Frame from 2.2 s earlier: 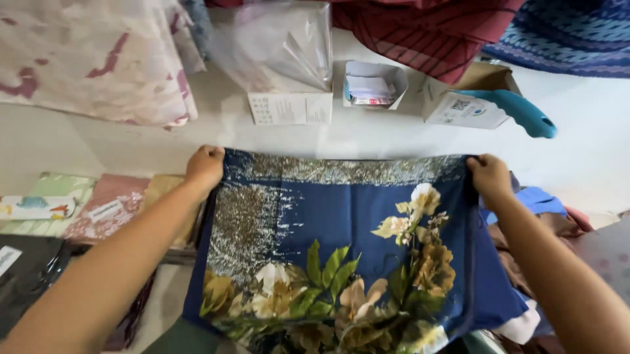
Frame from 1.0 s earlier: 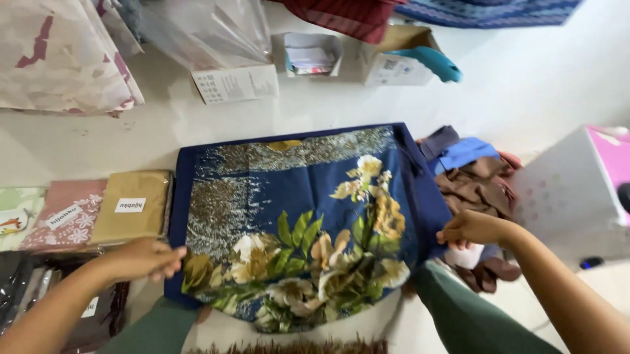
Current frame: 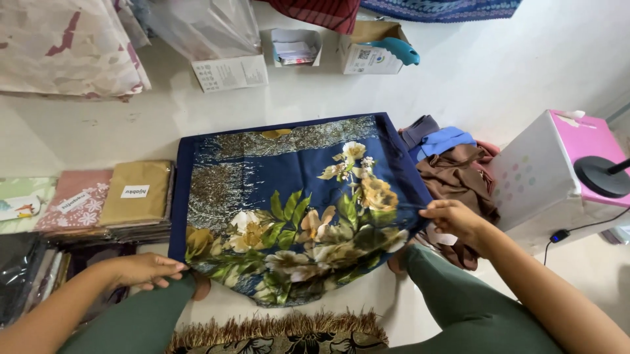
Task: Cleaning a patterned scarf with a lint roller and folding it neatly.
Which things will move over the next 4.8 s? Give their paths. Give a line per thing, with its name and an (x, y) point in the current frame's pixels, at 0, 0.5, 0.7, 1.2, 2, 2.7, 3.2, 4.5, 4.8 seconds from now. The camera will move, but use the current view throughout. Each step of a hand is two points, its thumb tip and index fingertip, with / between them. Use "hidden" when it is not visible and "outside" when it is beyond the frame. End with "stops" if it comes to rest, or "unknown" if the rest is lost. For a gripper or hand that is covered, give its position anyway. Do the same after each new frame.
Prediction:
navy floral patterned scarf: (300, 208) (302, 211) (302, 211) (294, 211) (289, 203) stops
teal lint roller: (392, 45) (392, 45) (392, 45) (392, 45) (392, 45) (367, 85) (222, 172) (242, 145) (330, 203)
left hand: (178, 267)/(181, 270) (196, 241)/(197, 238) (199, 250)/(199, 236) (227, 223)/(230, 202) (207, 207)/(193, 182) (181, 207)/(166, 184) (187, 203)/(174, 181) (216, 214)/(211, 191) (224, 216)/(217, 191)
right hand: (424, 213)/(431, 214) (424, 216)/(428, 222) (424, 216)/(427, 219) (335, 216)/(327, 190) (428, 56)/(425, 55) (393, 110)/(394, 88) (242, 182)/(224, 166) (255, 155)/(250, 141) (341, 206)/(339, 195)

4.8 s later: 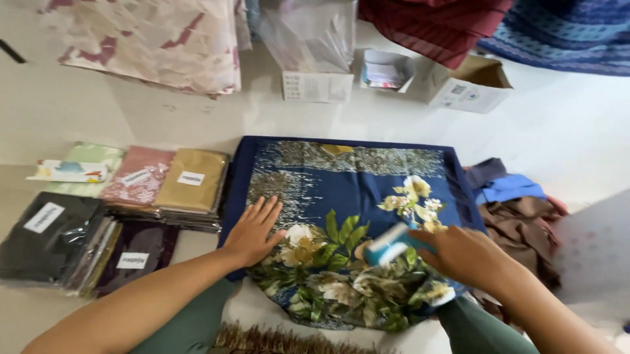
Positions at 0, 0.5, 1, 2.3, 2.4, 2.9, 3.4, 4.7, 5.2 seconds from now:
teal lint roller: (396, 242) (354, 154) (406, 223) (450, 250) (442, 214) (439, 181) (459, 213) (503, 54) (493, 89)
left hand: (284, 232)/(280, 204) (285, 229)/(280, 202) (287, 232)/(282, 205) (286, 230)/(281, 203) (286, 230)/(281, 203) (285, 233)/(280, 202) (284, 233)/(278, 203) (266, 213)/(269, 192) (264, 237)/(268, 231)
right hand: (419, 255)/(414, 240) (369, 168)/(365, 153) (428, 231)/(422, 219) (475, 250)/(474, 243) (467, 216)/(465, 207) (463, 191)/(465, 174) (489, 218)/(487, 210) (562, 72)/(558, 62) (544, 152)/(523, 147)

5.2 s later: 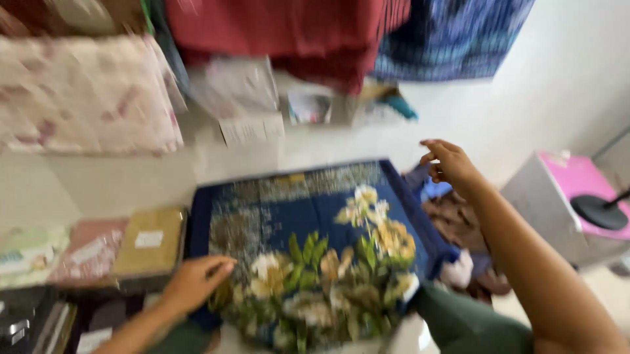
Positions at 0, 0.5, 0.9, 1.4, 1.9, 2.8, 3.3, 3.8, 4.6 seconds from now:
navy floral patterned scarf: (310, 256) (315, 253) (315, 257) (317, 257) (324, 236) (312, 224) (314, 221) (307, 224) (307, 224)
left hand: (228, 269)/(232, 264) (213, 329)/(205, 316) (215, 321)/(216, 323) (211, 339)/(200, 346) (170, 209)/(181, 205) (221, 184)/(215, 187) (263, 181)/(258, 168) (231, 195)/(216, 184) (212, 255)/(199, 240)
right hand: (432, 143)/(420, 144) (445, 272)/(439, 268) (436, 268)/(439, 272) (444, 282)/(451, 284) (455, 172)/(448, 175) (391, 159)/(392, 159) (340, 174)/(340, 164) (396, 171)/(407, 161) (421, 186)/(424, 184)

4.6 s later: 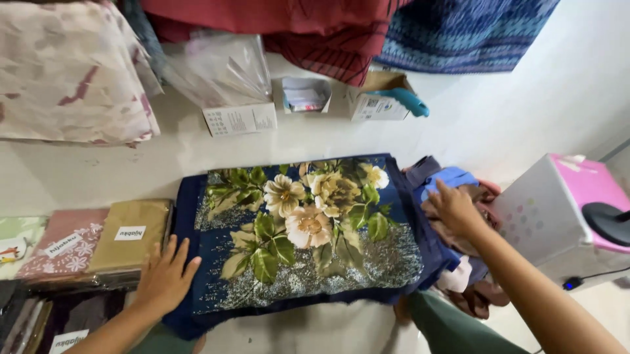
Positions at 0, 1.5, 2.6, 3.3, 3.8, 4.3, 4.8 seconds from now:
teal lint roller: (402, 97) (242, 226) (243, 175) (336, 220) (309, 180) (371, 220) (358, 180)
left hand: (197, 260)/(185, 241) (166, 253)/(156, 238) (228, 264)/(220, 238) (232, 262)/(224, 236) (228, 262)/(221, 236) (233, 262)/(226, 236) (233, 266)/(222, 237)
right hand: (429, 192)/(433, 189) (265, 233)/(249, 219) (258, 192)/(252, 173) (352, 225)/(350, 214) (320, 191)/(322, 177) (395, 226)/(392, 219) (372, 188)/(373, 177)

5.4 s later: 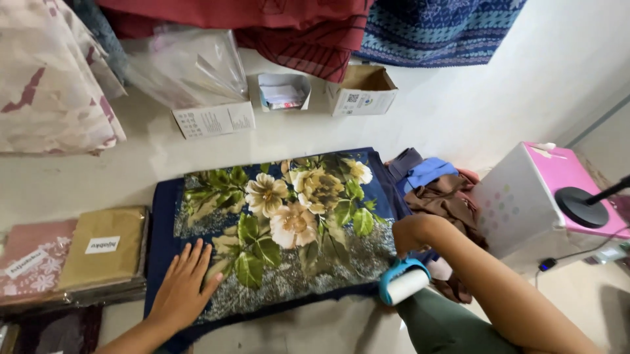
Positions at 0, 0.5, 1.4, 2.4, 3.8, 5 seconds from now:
navy floral patterned scarf: (285, 231) (285, 231) (285, 231) (285, 231) (297, 229) (291, 213)
teal lint roller: (405, 278) (409, 230) (415, 225) (378, 75) (382, 85) (382, 85)
left hand: (220, 277)/(206, 246) (223, 278)/(211, 246) (224, 277)/(211, 247) (212, 293)/(223, 288) (173, 300)/(176, 291) (165, 273)/(178, 248)
right hand: (404, 258)/(417, 255) (430, 225)/(427, 222) (441, 230)/(430, 216) (390, 99)/(397, 78) (441, 264)/(446, 259) (422, 216)/(410, 208)

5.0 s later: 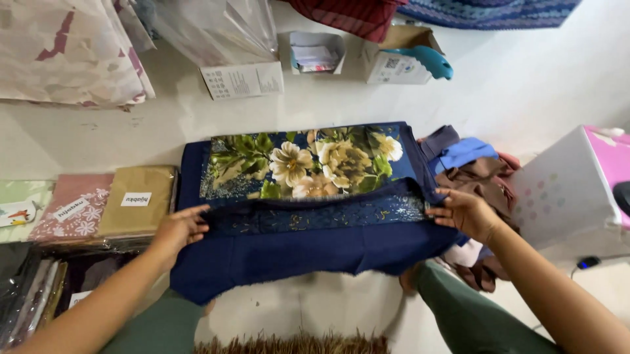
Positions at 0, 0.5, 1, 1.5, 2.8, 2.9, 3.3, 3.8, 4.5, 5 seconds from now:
navy floral patterned scarf: (313, 187) (316, 183) (309, 178) (309, 174) (323, 288) (325, 259) (309, 198) (306, 206) (307, 211) (300, 218)
left hand: (194, 231)/(206, 209) (211, 182)/(206, 192) (223, 150)/(215, 154) (221, 151)/(210, 154) (163, 269)/(167, 241) (148, 207)/(165, 205) (191, 133)/(182, 136) (209, 147)/(195, 140) (222, 166)/(209, 151) (252, 220)/(249, 194)
right hand: (447, 199)/(435, 190) (428, 166)/(430, 163) (394, 146)/(401, 144) (402, 145)/(405, 140) (489, 231)/(466, 225) (496, 167)/(484, 167) (407, 109)/(418, 112) (385, 134)/(398, 122) (386, 145)/(399, 132) (372, 207)/(371, 181)

